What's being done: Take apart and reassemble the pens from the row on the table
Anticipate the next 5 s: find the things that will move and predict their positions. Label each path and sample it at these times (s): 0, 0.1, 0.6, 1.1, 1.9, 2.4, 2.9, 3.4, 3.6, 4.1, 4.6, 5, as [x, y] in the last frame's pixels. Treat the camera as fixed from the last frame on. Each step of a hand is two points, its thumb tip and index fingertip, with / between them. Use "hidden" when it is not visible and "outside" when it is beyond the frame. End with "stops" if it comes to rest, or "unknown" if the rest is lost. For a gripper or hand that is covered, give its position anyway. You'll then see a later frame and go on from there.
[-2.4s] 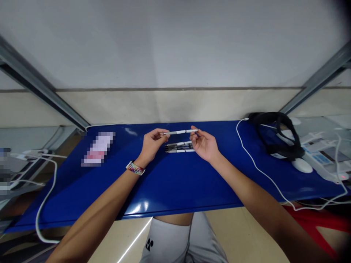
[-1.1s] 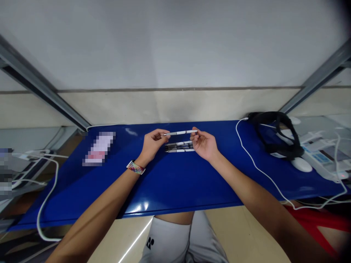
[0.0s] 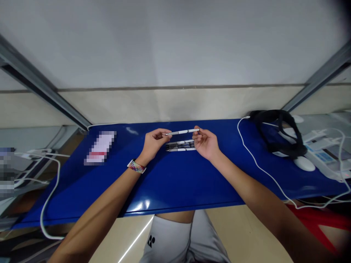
white pen with gray grip: [183, 132] [183, 132] [183, 132] [182, 132] [181, 131] [182, 136] [182, 139] [182, 140] [182, 140] [180, 141] stops
left hand: [173, 137]/[171, 133] [172, 136]/[171, 133] [172, 136]/[171, 133] [173, 137]/[171, 133] [172, 136]/[170, 132] [170, 138]/[172, 137] [169, 141]/[172, 141] [169, 138]/[172, 137] [169, 133]/[173, 132] [167, 131]/[174, 133] [167, 132]/[174, 137] [172, 135]/[176, 140]
right hand: [200, 130]/[197, 127] [201, 129]/[198, 127] [200, 131]/[198, 128] [200, 130]/[198, 127] [198, 127]/[194, 124] [193, 135]/[190, 134] [193, 137]/[189, 138] [194, 135]/[189, 135] [195, 132]/[190, 130] [191, 136]/[187, 132] [190, 139]/[185, 135] [188, 139]/[186, 141]

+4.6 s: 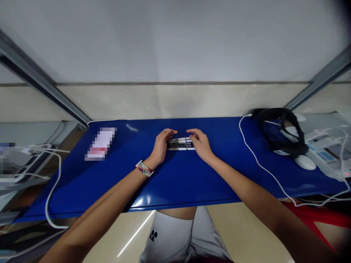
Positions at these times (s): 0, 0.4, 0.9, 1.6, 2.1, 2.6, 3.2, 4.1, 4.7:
white pen with gray grip: [182, 149] [182, 149] [181, 150] [182, 150] [181, 152] [180, 150] [182, 133] stops
left hand: [169, 129]/[175, 134] [173, 132]/[178, 137] [167, 129]/[171, 133] [166, 129]/[168, 130] [166, 129]/[169, 131] [168, 130]/[171, 132] [176, 136]/[177, 135] [169, 129]/[170, 140] [173, 134]/[171, 125]
right hand: [191, 136]/[186, 132] [190, 136]/[187, 138] [184, 147]/[182, 150] [184, 152]/[182, 152] [184, 154]/[181, 154] [183, 151]/[182, 151] [190, 132]/[190, 132] [193, 131]/[193, 129] [193, 129]/[193, 127]

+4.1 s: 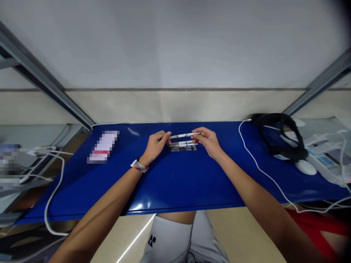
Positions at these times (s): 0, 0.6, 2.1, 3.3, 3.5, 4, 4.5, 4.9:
left hand: [170, 133]/[172, 144] [174, 138]/[172, 129] [167, 131]/[167, 133] [172, 134]/[172, 139] [170, 132]/[165, 147] [174, 137]/[171, 136] [174, 138]/[175, 133] [174, 136]/[175, 132]
right hand: [194, 135]/[194, 133] [194, 134]/[194, 132] [207, 128]/[206, 127] [198, 133]/[197, 132] [195, 134]/[195, 132] stops

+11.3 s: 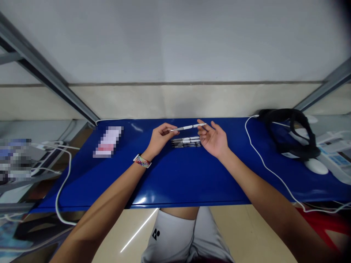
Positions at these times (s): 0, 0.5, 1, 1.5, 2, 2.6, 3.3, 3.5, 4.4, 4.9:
white pen with gray grip: [186, 139] [186, 139] [186, 139] [186, 141] [185, 149] stops
white pen with gray grip: [188, 127] [187, 132] [186, 136] [186, 138] [185, 146] stops
dark translucent pen: [186, 146] [186, 146] [186, 146] [186, 148] [185, 158] [185, 160] [184, 157] [187, 139] [188, 131] [187, 133]
white pen with gray grip: [186, 142] [186, 142] [186, 142] [186, 144] [185, 153] stops
dark translucent pen: [186, 144] [186, 144] [186, 144] [186, 146] [185, 155] stops
left hand: [179, 132]/[177, 129] [177, 134]/[179, 133] [176, 136]/[179, 137] [178, 131]/[181, 134] [176, 139]/[180, 143] [175, 140]/[179, 143] [172, 130]/[175, 133] [182, 132]/[186, 136] [179, 132]/[180, 132] [176, 130]/[176, 140]
right hand: [207, 122]/[200, 122] [198, 132]/[194, 131] [197, 134]/[194, 135] [196, 134]/[190, 132] [196, 145]/[190, 145] [191, 160]/[186, 160] [193, 157]/[190, 158] [197, 140]/[195, 139] [199, 131]/[199, 129] [198, 133]/[197, 130]

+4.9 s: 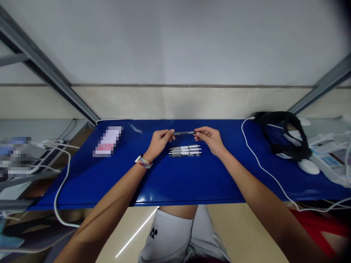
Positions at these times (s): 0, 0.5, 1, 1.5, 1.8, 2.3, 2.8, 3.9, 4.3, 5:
left hand: [175, 130]/[175, 140] [176, 132]/[176, 134] [174, 132]/[174, 129] [171, 129]/[170, 138] [171, 130]/[171, 128] [169, 129]/[169, 127] [170, 130]/[170, 129] [173, 130]/[169, 143] [176, 134]/[174, 127] [175, 132]/[174, 130]
right hand: [196, 133]/[195, 131] [197, 132]/[196, 130] [197, 132]/[196, 130] [197, 132]/[196, 130] [201, 130]/[200, 128] [204, 128]/[203, 127] [207, 128]/[206, 127] [197, 134]/[196, 131] stops

